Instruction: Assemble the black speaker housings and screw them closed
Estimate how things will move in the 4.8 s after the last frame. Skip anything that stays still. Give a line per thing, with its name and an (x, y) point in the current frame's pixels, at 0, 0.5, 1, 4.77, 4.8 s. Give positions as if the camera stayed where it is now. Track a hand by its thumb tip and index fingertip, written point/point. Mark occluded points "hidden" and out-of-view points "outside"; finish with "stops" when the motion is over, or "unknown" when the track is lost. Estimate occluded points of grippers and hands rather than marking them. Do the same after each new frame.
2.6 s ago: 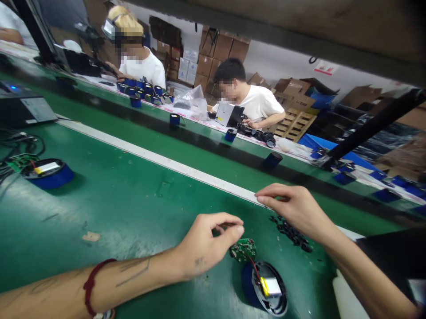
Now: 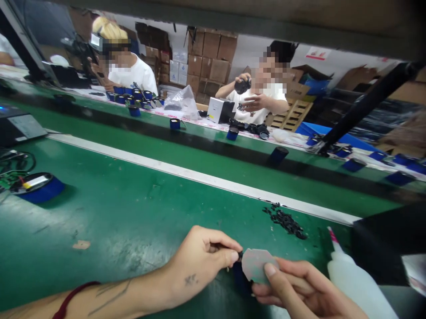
round blue and black speaker housing: (244, 279) (242, 277) (250, 288) (265, 298) (266, 299)
round circuit board with a pale grey face: (258, 265) (256, 264) (262, 269) (265, 291) (266, 291)
left hand: (239, 257)/(245, 256) (237, 252)/(243, 254) (247, 263)/(250, 261) (273, 267)/(275, 282) (272, 266)/(275, 280)

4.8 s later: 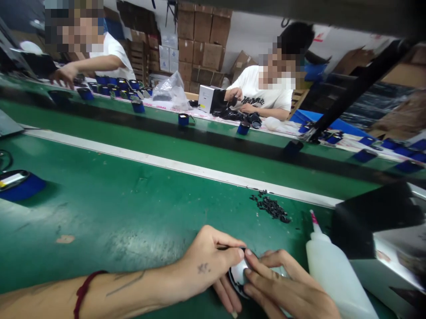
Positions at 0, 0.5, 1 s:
left hand: (249, 249)/(253, 261) (244, 249)/(251, 256) (245, 250)/(246, 250)
right hand: (254, 284)/(245, 273) (254, 288)/(244, 249) (253, 267)/(246, 258)

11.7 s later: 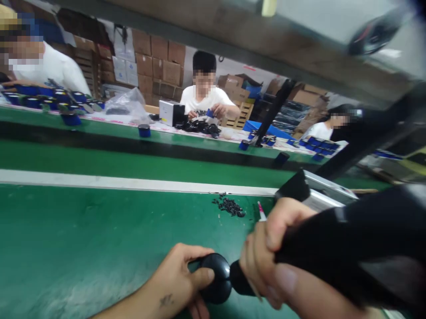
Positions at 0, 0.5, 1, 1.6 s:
black electric screwdriver: hidden (424, 196) (381, 232) (272, 207)
left hand: (224, 272)/(223, 271) (225, 266)/(212, 253) (217, 265)/(214, 251) (219, 266)/(217, 257)

